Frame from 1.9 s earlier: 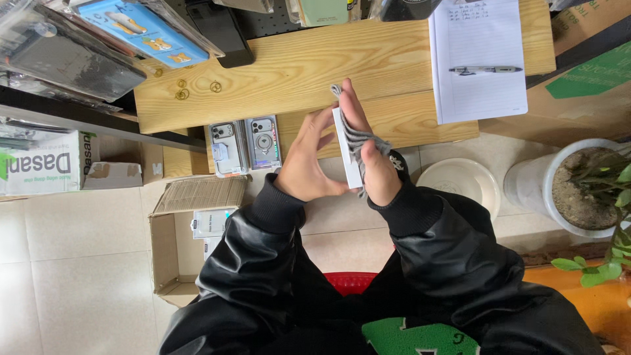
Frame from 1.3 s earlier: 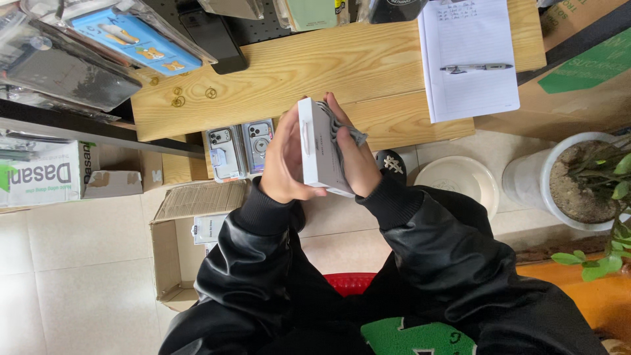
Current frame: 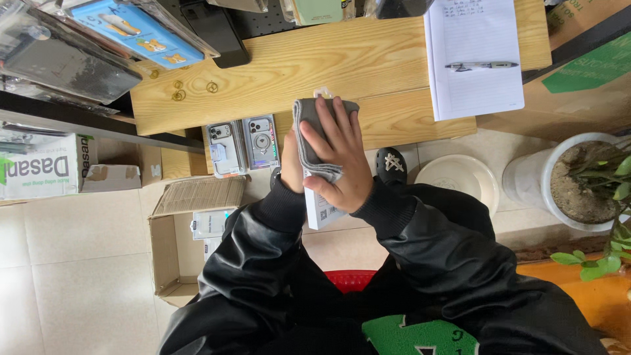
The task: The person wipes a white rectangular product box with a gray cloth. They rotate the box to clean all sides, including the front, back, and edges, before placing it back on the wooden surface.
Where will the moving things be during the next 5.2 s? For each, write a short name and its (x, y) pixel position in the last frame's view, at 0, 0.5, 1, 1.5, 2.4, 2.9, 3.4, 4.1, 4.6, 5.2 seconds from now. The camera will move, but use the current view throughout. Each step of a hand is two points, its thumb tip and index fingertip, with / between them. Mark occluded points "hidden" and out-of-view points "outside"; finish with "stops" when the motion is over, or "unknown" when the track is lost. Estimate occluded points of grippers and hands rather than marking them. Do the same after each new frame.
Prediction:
white phone case box: (320, 170) (284, 138) (262, 131) (250, 129) (259, 132) (247, 131) (278, 136) (339, 181) (326, 170) (260, 135)
gray cloth: (319, 136) (294, 173) (286, 183) (316, 160) (304, 161) (341, 137) (304, 174) (343, 130) (360, 108) (315, 140)
left hand: (297, 114)/(321, 109) (249, 106)/(281, 100) (220, 111)/(259, 85) (201, 108)/(243, 90) (209, 113)/(236, 88) (196, 113)/(226, 86) (235, 110)/(269, 95) (327, 147)/(332, 115) (295, 153)/(319, 98) (230, 127)/(248, 84)
right hand: (304, 189)/(301, 127) (284, 225)/(266, 181) (284, 229)/(263, 206) (317, 168)/(308, 167) (302, 209)/(280, 186) (351, 135)/(348, 164) (293, 228)/(270, 184) (333, 176)/(323, 118) (363, 122)/(359, 86) (318, 159)/(315, 127)

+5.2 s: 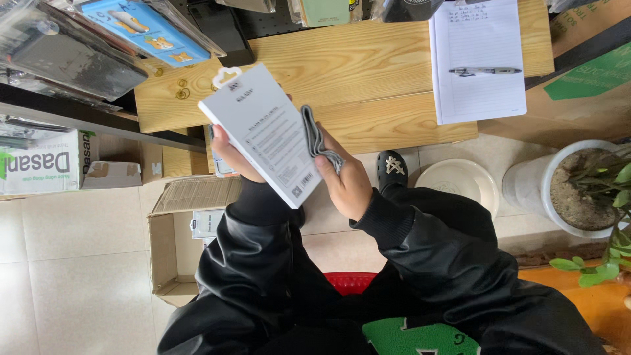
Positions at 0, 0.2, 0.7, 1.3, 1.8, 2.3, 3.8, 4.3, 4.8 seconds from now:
white phone case box: (264, 135) (237, 126) (299, 136) (273, 122) (241, 115) (252, 119) (277, 104) (327, 86) (324, 76)
gray cloth: (319, 141) (318, 146) (352, 136) (308, 164) (332, 159) (334, 158) (322, 168) (339, 145) (339, 134)
left hand: (235, 126)/(253, 84) (206, 123)/(222, 84) (294, 112)/(266, 88) (242, 98)/(230, 101) (193, 107)/(181, 116) (200, 120)/(208, 94) (255, 95)/(225, 88) (322, 110)/(298, 90) (333, 114)/(302, 89)
right hand: (321, 160)/(319, 128) (321, 157)/(315, 147) (378, 125)/(348, 109) (310, 187)/(295, 167) (350, 129)/(322, 126) (338, 118)/(339, 128) (336, 136)/(322, 128) (363, 118)/(348, 117) (356, 106)/(345, 103)

